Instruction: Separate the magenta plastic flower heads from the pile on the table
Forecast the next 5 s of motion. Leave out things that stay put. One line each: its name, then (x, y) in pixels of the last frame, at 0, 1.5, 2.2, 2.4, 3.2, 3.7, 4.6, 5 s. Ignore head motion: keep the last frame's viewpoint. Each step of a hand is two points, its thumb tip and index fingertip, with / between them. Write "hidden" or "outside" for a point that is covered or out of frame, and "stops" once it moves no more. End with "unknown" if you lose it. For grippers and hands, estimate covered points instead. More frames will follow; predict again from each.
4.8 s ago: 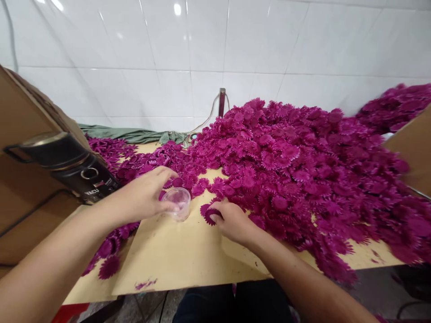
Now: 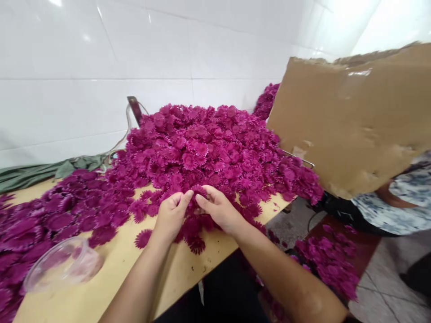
magenta plastic flower head: (198, 194) (217, 198) (218, 194) hidden hidden hidden hidden hidden
left hand: (195, 191)/(180, 209) (221, 199)/(220, 193) (212, 192)/(211, 188) (219, 195)/(218, 186) (228, 193)/(228, 186) (199, 177)/(198, 174) (217, 186)/(217, 180) (233, 192)/(234, 185)
right hand: (194, 197)/(195, 196) (212, 206)/(211, 193) (215, 193)/(214, 195) (221, 184)/(224, 199) (224, 183)/(230, 199) (224, 192)/(228, 202) (235, 190)/(235, 183) (229, 187)/(234, 197)

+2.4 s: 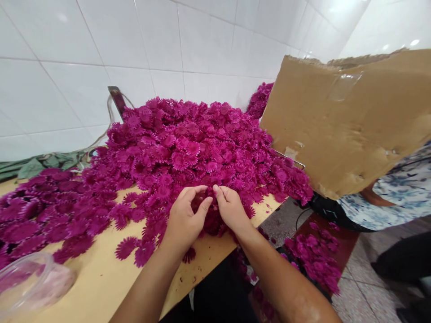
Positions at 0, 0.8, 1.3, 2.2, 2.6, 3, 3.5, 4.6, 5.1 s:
magenta plastic flower head: hidden hidden hidden (232, 190) (227, 194) (218, 196) hidden hidden hidden
magenta plastic flower head: hidden hidden hidden hidden hidden hidden hidden (219, 197) (291, 173)
left hand: (210, 199)/(209, 189) (220, 196)/(220, 188) (189, 179)/(189, 175) (208, 188)/(209, 182) (225, 195)/(226, 187) (222, 187)/(218, 190) (206, 190)/(206, 178) (223, 191)/(219, 191) (200, 188)/(207, 180)
right hand: (212, 186)/(215, 202) (216, 185)/(222, 201) (215, 196)/(220, 205) (227, 192)/(228, 185) (221, 190)/(226, 200) (216, 193)/(216, 202) (224, 188)/(225, 196) (220, 187)/(219, 200) (293, 167)/(287, 165)

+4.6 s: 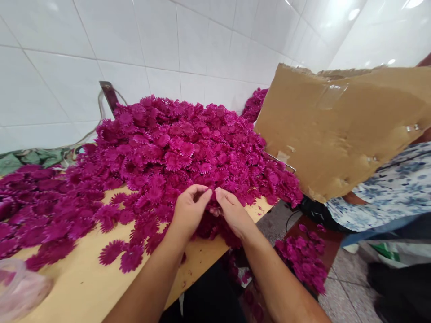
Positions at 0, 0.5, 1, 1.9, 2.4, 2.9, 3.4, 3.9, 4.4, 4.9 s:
magenta plastic flower head: (212, 199) (283, 177) (358, 183) hidden hidden hidden hidden hidden hidden hidden
left hand: (217, 193)/(212, 193) (193, 190)/(200, 181) (214, 200)/(218, 190) (179, 194)/(172, 180) (203, 204)/(203, 197) (195, 198)/(192, 189) (181, 194)/(175, 182) (210, 206)/(208, 192) (189, 188)/(189, 191) (198, 197)/(199, 190)
right hand: (213, 189)/(212, 202) (285, 171)/(279, 169) (356, 181)/(347, 170) (205, 198)/(213, 214) (199, 202)/(200, 209) (206, 192)/(214, 208) (200, 210)/(200, 208) (206, 191)/(209, 208) (197, 205)/(205, 214) (203, 198)/(202, 200)

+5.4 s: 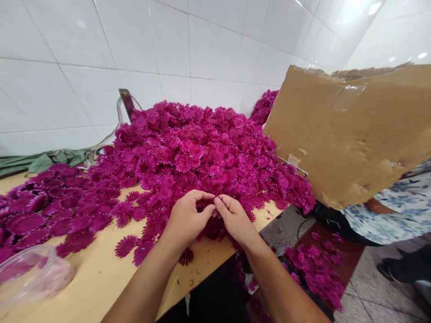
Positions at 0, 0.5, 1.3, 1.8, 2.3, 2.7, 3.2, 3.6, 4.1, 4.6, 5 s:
left hand: (212, 204)/(215, 198) (181, 183)/(182, 176) (215, 205)/(217, 199) (185, 186)/(183, 177) (218, 206)/(220, 200) (181, 179)/(182, 181) (220, 210)/(222, 199) (215, 200)/(212, 209) (212, 200)/(213, 201) (210, 201)/(209, 208) (210, 195)/(199, 211)
right hand: (213, 199)/(213, 210) (210, 209)/(209, 211) (215, 192)/(216, 210) (213, 205)/(213, 202) (215, 193)/(223, 209) (212, 209)/(216, 216) (217, 195)/(227, 211) (221, 197)/(219, 204) (215, 200)/(213, 200) (212, 201)/(212, 191) (206, 199)/(206, 207)

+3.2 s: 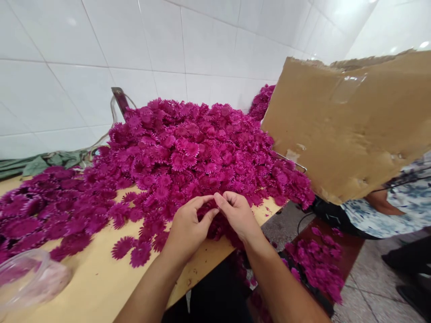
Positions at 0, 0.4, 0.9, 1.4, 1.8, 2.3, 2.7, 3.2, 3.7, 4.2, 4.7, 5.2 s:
left hand: (217, 209)/(219, 197) (210, 199)/(208, 208) (208, 199)/(210, 200) (206, 200)/(206, 207) (206, 194)/(195, 211) (199, 197)/(191, 185) (216, 204)/(211, 184) (201, 197)/(200, 193) (195, 191)/(190, 206) (198, 206)/(192, 217) (184, 197)/(178, 210) (184, 208)/(179, 216)
right hand: (213, 193)/(224, 209) (216, 196)/(215, 203) (211, 199)/(210, 199) (208, 200)/(208, 190) (201, 199)/(202, 206) (226, 180)/(230, 186) (213, 188)/(219, 202) (201, 197)/(205, 192) (192, 204)/(191, 194) (222, 167)/(220, 172) (177, 207)/(176, 203) (201, 175)/(199, 182)

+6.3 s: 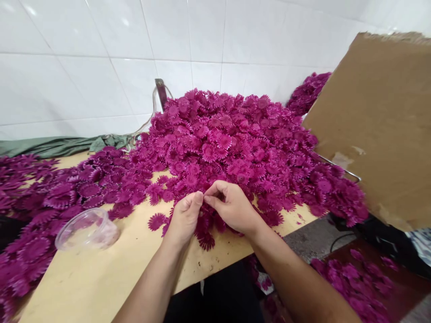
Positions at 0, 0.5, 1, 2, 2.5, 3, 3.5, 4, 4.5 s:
magenta plastic flower head: hidden (204, 202) (198, 206) (194, 190) hidden hidden hidden hidden hidden
left hand: (204, 193)/(200, 210) (210, 197)/(207, 197) (198, 190)/(199, 208) (203, 193)/(199, 193) (204, 190)/(197, 201) (213, 189)/(215, 188) (183, 166)/(181, 171) (227, 193)/(227, 187) (186, 163)/(185, 166)
right hand: (203, 196)/(204, 199) (241, 173)/(236, 169) (201, 204)/(202, 203) (223, 189)/(227, 176) (222, 180)/(228, 192) (219, 181)/(225, 195) (219, 204)/(217, 203) (222, 187)/(230, 199) (213, 210)/(219, 215)

